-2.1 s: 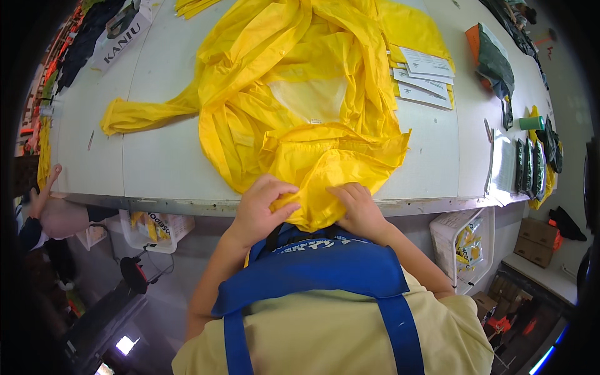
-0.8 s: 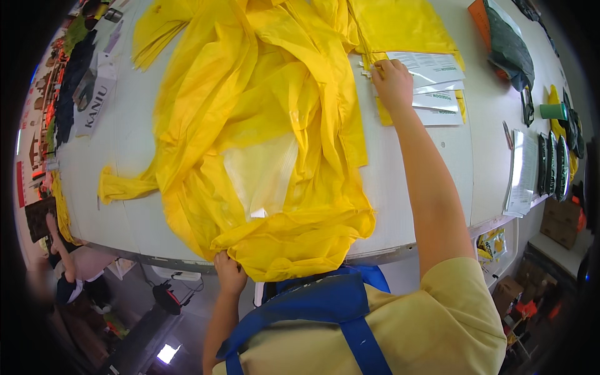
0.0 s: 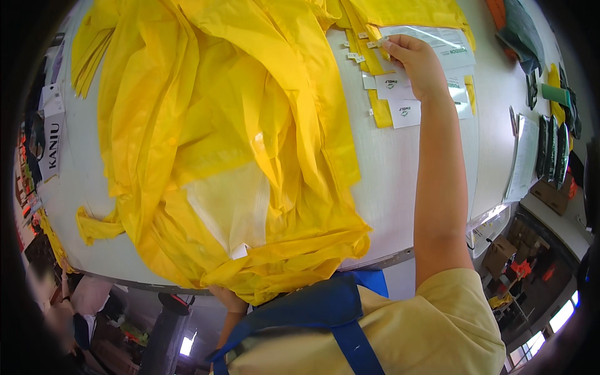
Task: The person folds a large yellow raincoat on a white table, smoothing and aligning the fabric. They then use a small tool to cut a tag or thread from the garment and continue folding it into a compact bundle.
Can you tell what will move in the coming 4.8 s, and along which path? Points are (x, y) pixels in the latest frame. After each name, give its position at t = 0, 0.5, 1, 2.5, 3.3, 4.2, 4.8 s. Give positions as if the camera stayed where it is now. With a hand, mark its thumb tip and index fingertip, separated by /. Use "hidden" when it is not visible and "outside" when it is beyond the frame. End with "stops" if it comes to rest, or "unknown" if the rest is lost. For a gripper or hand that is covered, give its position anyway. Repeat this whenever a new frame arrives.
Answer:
yellow raincoat: (225, 141) (226, 145) (234, 166) (239, 240) (231, 222) (226, 204) (217, 199)
left hand: (245, 275)/(228, 264) (239, 273)/(221, 264) (245, 271)/(230, 263) (284, 313)/(281, 307) (284, 278)/(285, 255) (267, 267)/(270, 252) (291, 268)/(284, 260)
right hand: (382, 42)/(380, 43) (381, 38)/(377, 40) (369, 205)/(377, 195) (312, 271)/(313, 255) (302, 287)/(292, 272) (307, 251)/(319, 236) (304, 265)/(303, 259)

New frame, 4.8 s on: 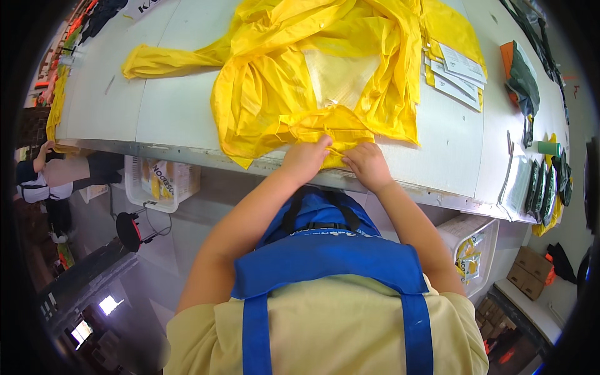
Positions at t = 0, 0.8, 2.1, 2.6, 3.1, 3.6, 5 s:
yellow raincoat: (321, 66) (320, 63) (328, 69) (323, 89) (315, 96) (315, 96) (320, 73)
small thread snips: (509, 142) (509, 142) (505, 141) (464, 134) (341, 127) (350, 130) (447, 145)
left hand: (331, 162)/(327, 154) (333, 149)/(330, 148) (309, 147)/(305, 142) (320, 140)/(317, 138) (331, 145)/(328, 140) (334, 149)/(330, 143) (337, 135)/(331, 134)
right hand: (345, 163)/(347, 157) (343, 137)/(345, 128) (500, 147)/(505, 148) (447, 102)/(438, 101) (355, 141)/(355, 133) (357, 139)/(357, 134) (353, 147)/(353, 132)

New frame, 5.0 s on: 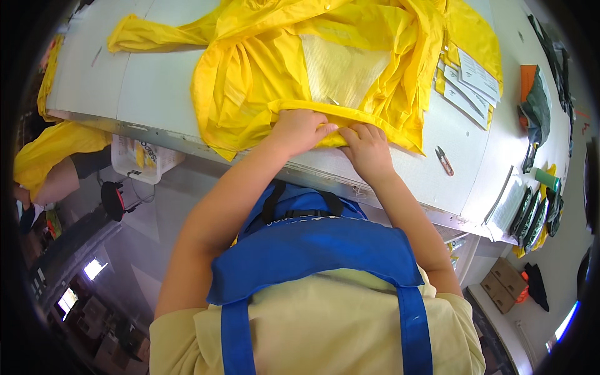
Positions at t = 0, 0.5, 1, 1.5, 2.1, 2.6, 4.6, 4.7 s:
yellow raincoat: (317, 61) (320, 54) (319, 51) (325, 54) (327, 60) (331, 69) (319, 54) (319, 53)
left hand: (326, 132)/(319, 130) (317, 118)/(315, 113) (315, 128)/(318, 113) (308, 129)/(312, 123) (361, 146)/(362, 139) (365, 149)/(370, 144) (322, 128)/(321, 120) (321, 128)/(321, 121)
right hand: (342, 149)/(344, 133) (352, 129)/(358, 122) (367, 142)/(363, 120) (366, 143)/(370, 137) (366, 136)/(368, 131) (383, 160)/(387, 151) (342, 142)/(353, 136) (342, 142)/(353, 136)

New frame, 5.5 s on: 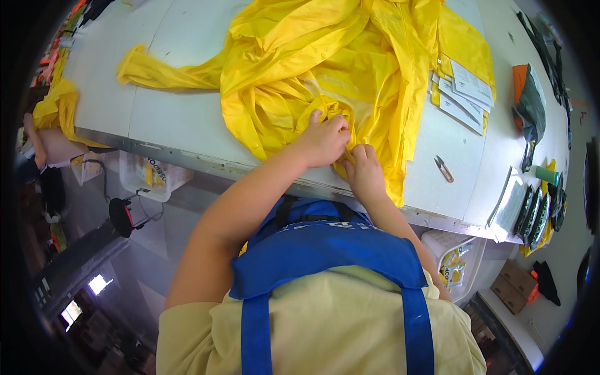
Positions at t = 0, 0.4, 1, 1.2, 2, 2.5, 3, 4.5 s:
yellow raincoat: (330, 80) (333, 84) (334, 89) (328, 89) (323, 101) (318, 96) (327, 90) (326, 98)
small thread snips: (443, 169) (443, 169) (443, 169) (443, 169) (457, 162) (389, 155) (347, 150) (385, 151)
left hand: (341, 147)/(342, 142) (328, 110)/(325, 110) (283, 175)/(284, 173) (290, 160)/(299, 156) (242, 162)/(253, 126) (271, 178)/(263, 126) (298, 163)/(287, 114) (309, 175)/(311, 165)
right hand: (346, 162)/(354, 154) (358, 169)/(364, 163) (383, 157)/(386, 155) (388, 166)/(391, 161) (452, 165)/(452, 159) (390, 176)/(382, 147) (324, 160)/(327, 145) (378, 157)/(376, 137)

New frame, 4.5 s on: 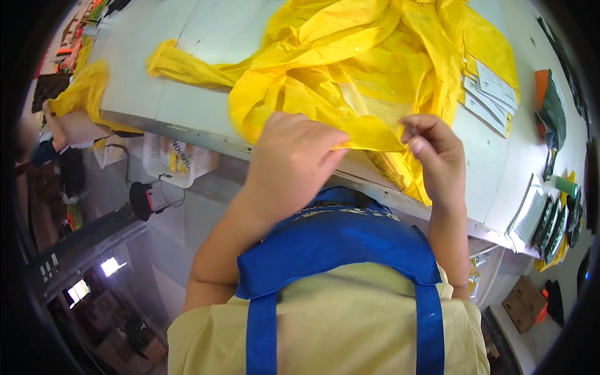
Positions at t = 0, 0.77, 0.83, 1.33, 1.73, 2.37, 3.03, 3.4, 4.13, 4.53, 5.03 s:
yellow raincoat: (356, 80) (359, 89) (361, 90) (363, 95) (371, 80) (374, 79) (383, 82) (381, 86) (389, 87) stops
small thread snips: (412, 131) (424, 182) (419, 186) (472, 159) (454, 150) (417, 134) (417, 140) (417, 139) (419, 135) (407, 136) (411, 133)
left hand: (338, 153)/(341, 142) (407, 168)/(409, 155) (409, 163)/(412, 155) (360, 142)/(357, 109) (312, 128)/(301, 105) (337, 86)/(346, 72) (322, 100)/(327, 94) (324, 97)/(327, 84) (376, 147)/(380, 144) (375, 146)/(371, 152) (374, 144)/(369, 151)
right hand: (406, 139)/(404, 122) (403, 181)/(404, 164) (397, 186)/(398, 167) (452, 164)/(453, 159) (444, 123)/(441, 118) (402, 137)/(408, 126) (404, 145)/(405, 133) (400, 157)/(401, 145) (410, 151)/(420, 135) (408, 150)/(415, 141) (407, 144)/(412, 142)

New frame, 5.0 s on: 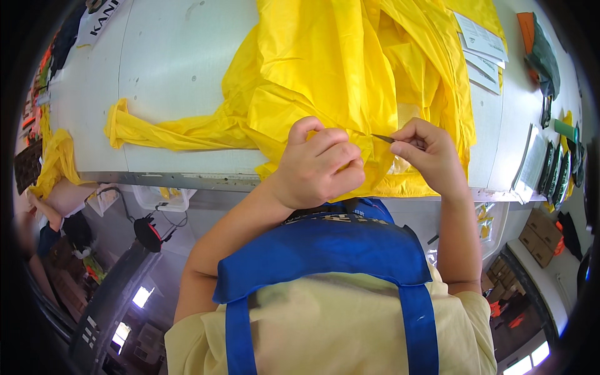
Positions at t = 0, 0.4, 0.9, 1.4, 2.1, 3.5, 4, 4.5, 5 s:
yellow raincoat: (352, 89) (354, 87) (340, 72) (325, 73) (292, 120) (285, 144) (287, 136) (289, 143) (289, 153)
small thread snips: (394, 141) (391, 150) hidden hidden (365, 161) (361, 192) (330, 213) (317, 233) (325, 240)
left hand: (351, 164)/(346, 177) (355, 163)/(349, 176) (156, 118)/(131, 130) (242, 175)/(239, 167) (282, 239)/(276, 192) (284, 256)/(297, 205) (300, 253)/(297, 196) (298, 253)/(302, 198) (309, 253)/(273, 214)
right hand: (391, 149)/(396, 144) (391, 157)/(397, 150) (433, 140)/(432, 132) (347, 61)/(309, 65) (308, 184)/(298, 165) (343, 222)/(350, 190) (355, 220)/(335, 207) (345, 241)/(327, 225) (353, 249)/(342, 232)

